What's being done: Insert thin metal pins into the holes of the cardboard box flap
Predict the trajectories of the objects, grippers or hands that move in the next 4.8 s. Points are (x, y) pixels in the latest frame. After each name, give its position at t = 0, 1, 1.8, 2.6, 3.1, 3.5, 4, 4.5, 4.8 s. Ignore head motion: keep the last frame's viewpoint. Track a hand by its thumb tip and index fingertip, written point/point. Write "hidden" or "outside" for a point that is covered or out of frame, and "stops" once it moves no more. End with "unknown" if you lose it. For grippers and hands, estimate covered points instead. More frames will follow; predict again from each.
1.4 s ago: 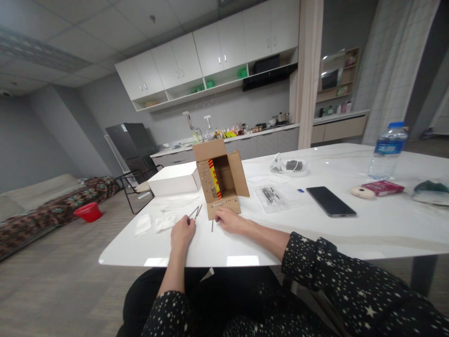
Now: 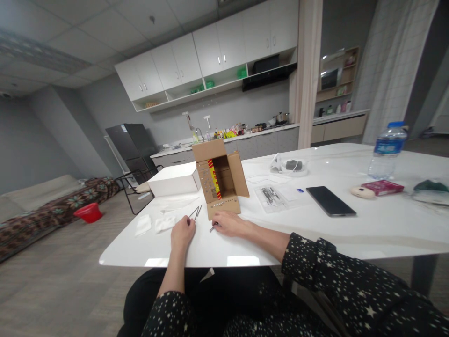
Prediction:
right hand: (216, 226)/(213, 228) (220, 222)/(218, 223) (221, 217)/(219, 218) (220, 218)/(219, 219) (220, 219)/(220, 221) (220, 218)/(218, 219) (218, 218)/(217, 219) (213, 222)/(212, 224) (213, 223)/(211, 225)

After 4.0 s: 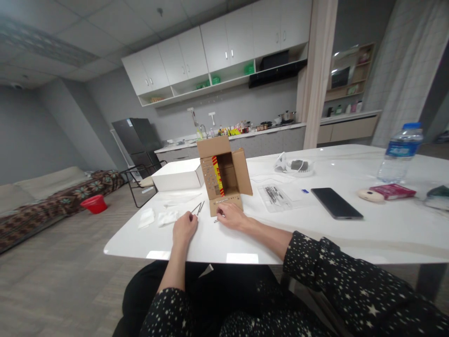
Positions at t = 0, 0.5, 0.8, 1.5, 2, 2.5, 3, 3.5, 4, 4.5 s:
right hand: (220, 215)/(218, 216) (215, 219)/(213, 220) (214, 220)/(213, 221) (214, 222)/(211, 223) (213, 223)/(211, 224) (213, 223)/(211, 223) (213, 223)/(211, 223) (213, 219)/(210, 217) (221, 204)/(220, 200) (224, 201)/(223, 198)

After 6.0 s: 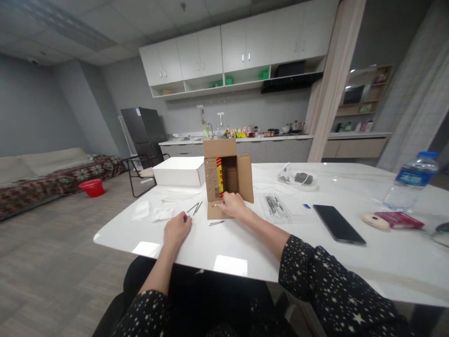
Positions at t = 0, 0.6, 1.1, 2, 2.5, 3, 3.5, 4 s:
thin metal pin: (221, 203) (220, 198) (214, 211) (212, 221) stops
right hand: (223, 204)/(224, 202) (222, 201)/(219, 200) (215, 211)/(212, 210) (215, 221)/(214, 223) (221, 209)/(219, 204) (224, 205)/(223, 203) stops

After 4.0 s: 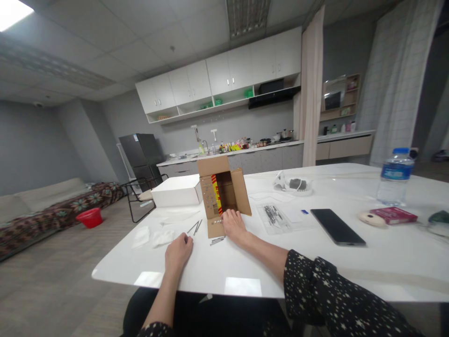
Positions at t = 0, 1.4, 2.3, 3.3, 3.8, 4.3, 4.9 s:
right hand: (225, 218)/(224, 219) (215, 228)/(214, 229) (215, 240)/(212, 242) (214, 232)/(216, 228) (214, 234)/(218, 229) (215, 233)/(219, 229) (218, 231)/(218, 228)

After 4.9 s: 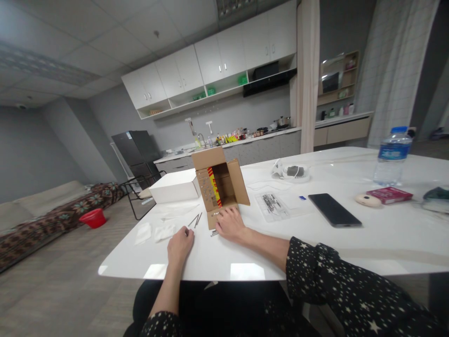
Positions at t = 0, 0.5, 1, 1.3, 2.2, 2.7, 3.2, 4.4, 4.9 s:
right hand: (217, 223)/(218, 220) (222, 219)/(218, 217) (221, 215)/(218, 215) (220, 212)/(217, 210) (222, 212)/(218, 210) (220, 214)/(213, 210) (218, 216)/(216, 215) (209, 229)/(210, 229) (211, 228)/(212, 229)

